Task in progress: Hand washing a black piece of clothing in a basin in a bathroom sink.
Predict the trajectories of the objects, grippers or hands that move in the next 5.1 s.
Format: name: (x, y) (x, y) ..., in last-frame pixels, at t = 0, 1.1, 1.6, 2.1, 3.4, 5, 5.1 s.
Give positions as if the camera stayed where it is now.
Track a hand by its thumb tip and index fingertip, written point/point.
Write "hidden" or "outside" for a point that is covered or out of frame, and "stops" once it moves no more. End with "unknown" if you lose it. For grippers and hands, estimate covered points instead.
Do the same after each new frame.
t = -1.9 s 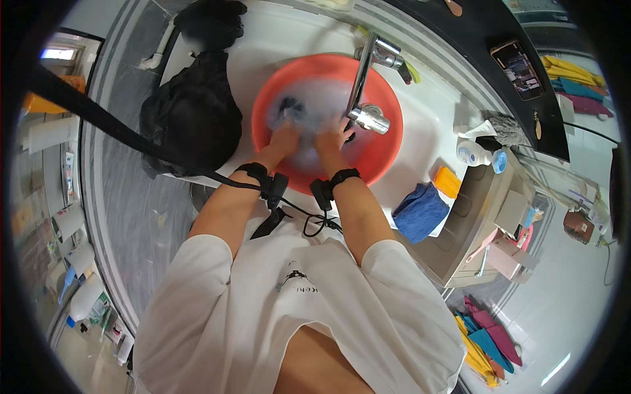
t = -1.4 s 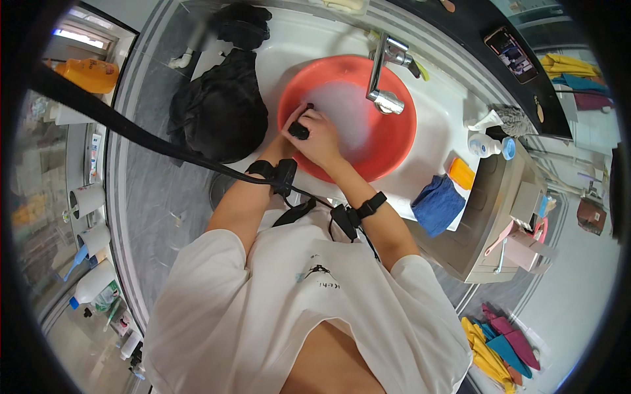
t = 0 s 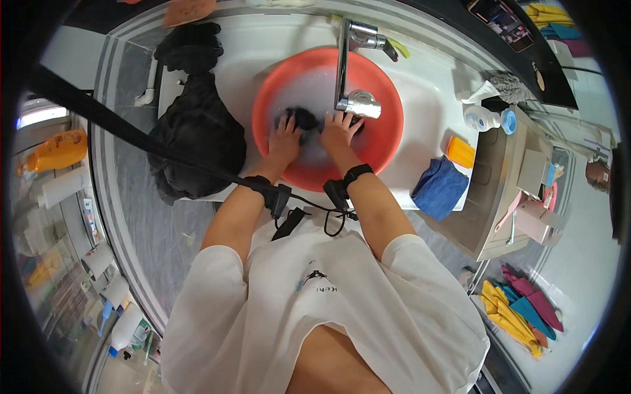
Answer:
small black garment: (305, 120) (285, 131) (310, 130) (298, 129) (254, 113) (168, 101) (183, 90)
large black garment: (198, 137) (198, 137) (198, 137) (198, 137) (198, 137) (162, 153) (182, 147)
left hand: (298, 148)/(298, 127) (270, 111)/(289, 110) (289, 102)/(308, 105) (281, 98)/(307, 110) (235, 102)/(254, 96) (172, 117)/(173, 104) (179, 115)/(176, 102)
right hand: (318, 134)/(330, 109) (270, 117)/(280, 114) (325, 109)/(311, 109) (289, 128)/(303, 119) (301, 98)/(303, 90) (176, 132)/(179, 78) (198, 126)/(212, 41)

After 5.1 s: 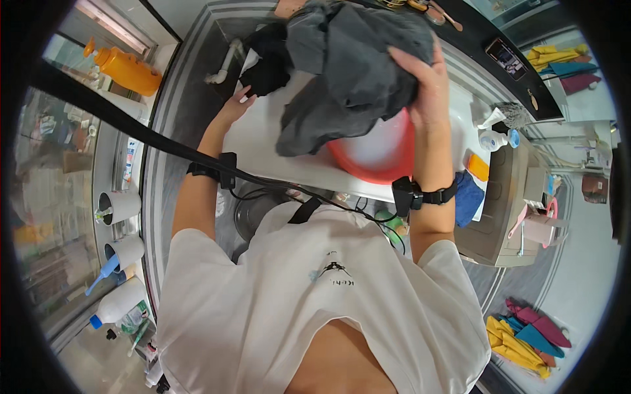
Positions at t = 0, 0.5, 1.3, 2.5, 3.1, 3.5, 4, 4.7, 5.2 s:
large black garment: (353, 71) (367, 130) (369, 138) (384, 135) (384, 135) (393, 131) (418, 109) (365, 137) (354, 137)
left hand: (255, 96)/(250, 87) (311, 116)/(305, 92) (352, 160)/(372, 128) (365, 127)/(381, 118) (354, 100)/(363, 92) (368, 81)/(366, 73) (376, 57)/(377, 36) (345, 150)/(373, 120) (344, 136)/(363, 122)
right hand: (391, 55)/(401, 26) (372, 148)/(376, 127) (364, 158)/(371, 126) (375, 150)/(381, 128) (399, 147)/(418, 134) (423, 124)/(434, 120) (444, 105)/(457, 101) (364, 161)/(376, 122) (359, 162)/(366, 136)

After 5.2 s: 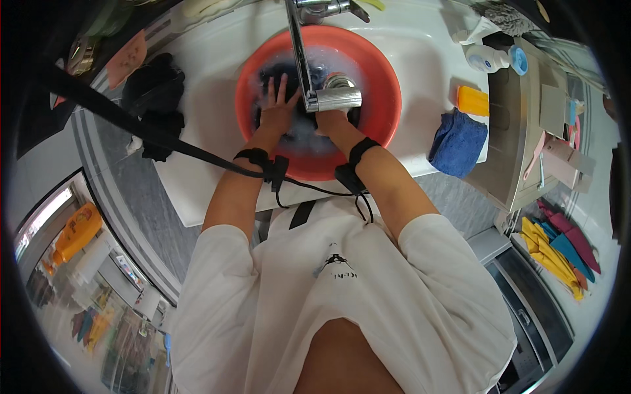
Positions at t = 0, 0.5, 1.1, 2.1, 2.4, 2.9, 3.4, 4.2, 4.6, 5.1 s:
large black garment: (301, 106) (297, 96) (296, 123) (292, 128) (298, 115) (297, 107) (297, 102) (309, 130) (298, 116) (287, 120)
left hand: (287, 115)/(301, 89) (283, 111)/(289, 94) (262, 115)/(257, 100) (258, 124)/(249, 100) (290, 145)/(298, 100) (289, 123)/(302, 96) (287, 110)/(290, 92) (243, 126)/(244, 98) (245, 135)/(244, 116) (225, 155)/(217, 137)
right hand: (317, 134)/(313, 99) (318, 116)/(311, 99) (327, 113)/(323, 109) (321, 129)/(313, 107) (319, 143)/(311, 101) (314, 119)/(313, 102) (311, 113)/(310, 105) (358, 134)/(358, 100) (406, 120)/(406, 108) (447, 104)/(467, 79)

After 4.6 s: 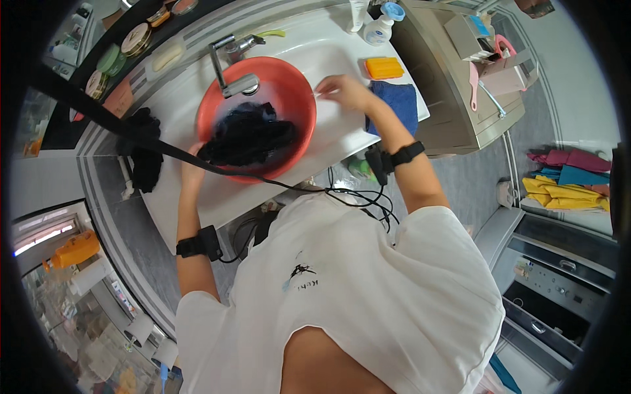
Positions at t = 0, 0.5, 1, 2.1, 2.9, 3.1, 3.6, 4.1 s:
large black garment: (246, 136) (245, 148) (244, 148) (251, 142) (233, 147) (238, 147) (239, 135) (200, 144)
yellow soap bar: (384, 68) (380, 69) (379, 64) (375, 70) (268, 121) (258, 119) (255, 163) (230, 140)
left hand: (209, 159)/(205, 144) (198, 184)/(190, 170) (193, 188)/(192, 179) (238, 175)/(226, 155) (236, 190)/(248, 197) (235, 183)/(245, 191) (217, 163)/(222, 170) (175, 150)/(176, 141)
right hand: (322, 99)/(318, 91) (371, 86)/(378, 58) (370, 74)/(381, 57) (390, 44)/(360, 54) (269, 126)/(256, 105) (267, 128)/(260, 101) (255, 172)/(247, 158) (231, 149)/(209, 118)

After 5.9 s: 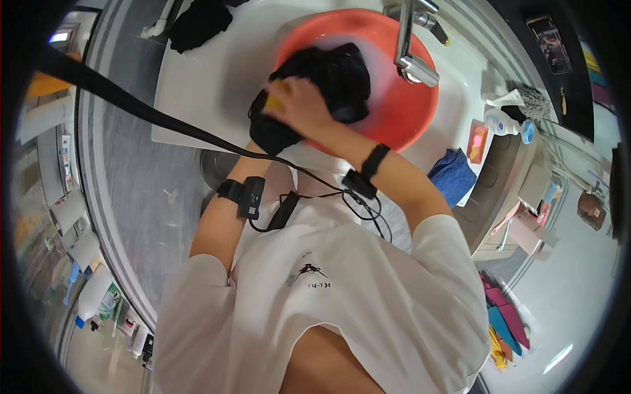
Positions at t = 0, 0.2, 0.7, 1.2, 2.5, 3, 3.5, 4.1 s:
large black garment: (314, 89) (303, 94) (302, 92) (291, 88) (300, 81) (312, 85) (315, 85) (304, 83)
yellow soap bar: (277, 98) (281, 95) (271, 94) (336, 81) (304, 139) (353, 110) (302, 76) (292, 88)
left hand: (308, 113)/(300, 84) (315, 122)/(311, 92) (311, 119)/(304, 85) (291, 104)/(297, 77) (286, 115)/(302, 93) (320, 111)/(327, 85) (310, 111)/(315, 88) (304, 121)/(303, 92)
right hand: (265, 119)/(266, 93) (272, 104)/(277, 80) (264, 105)/(269, 86) (340, 63)/(339, 59) (296, 150)/(287, 141) (345, 108)/(350, 82) (285, 84)/(301, 69) (283, 88)/(297, 78)

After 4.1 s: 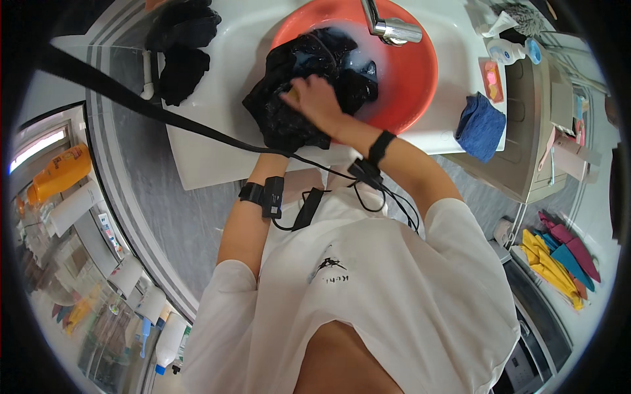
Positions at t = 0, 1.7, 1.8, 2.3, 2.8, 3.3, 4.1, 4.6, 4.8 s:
large black garment: (304, 87) (311, 86) (311, 86) (302, 95) (297, 114) (305, 61) (295, 98) (299, 100) (300, 92)
yellow soap bar: (294, 96) (368, 103) (367, 104) (350, 99) (371, 140) (391, 151) (296, 80) (300, 87) (279, 134)
left hand: (319, 122)/(307, 95) (333, 106)/(337, 87) (332, 104)/(336, 89) (313, 118)/(316, 109) (317, 104)/(319, 87) (300, 95)/(299, 75) (303, 124)/(301, 108) stops
right hand: (286, 99)/(295, 85) (364, 90)/(349, 77) (364, 92)/(349, 78) (345, 89)/(325, 79) (381, 144)/(330, 103) (397, 157)/(354, 122) (285, 96)/(297, 77) (288, 99)/(298, 83) (275, 143)/(279, 120)

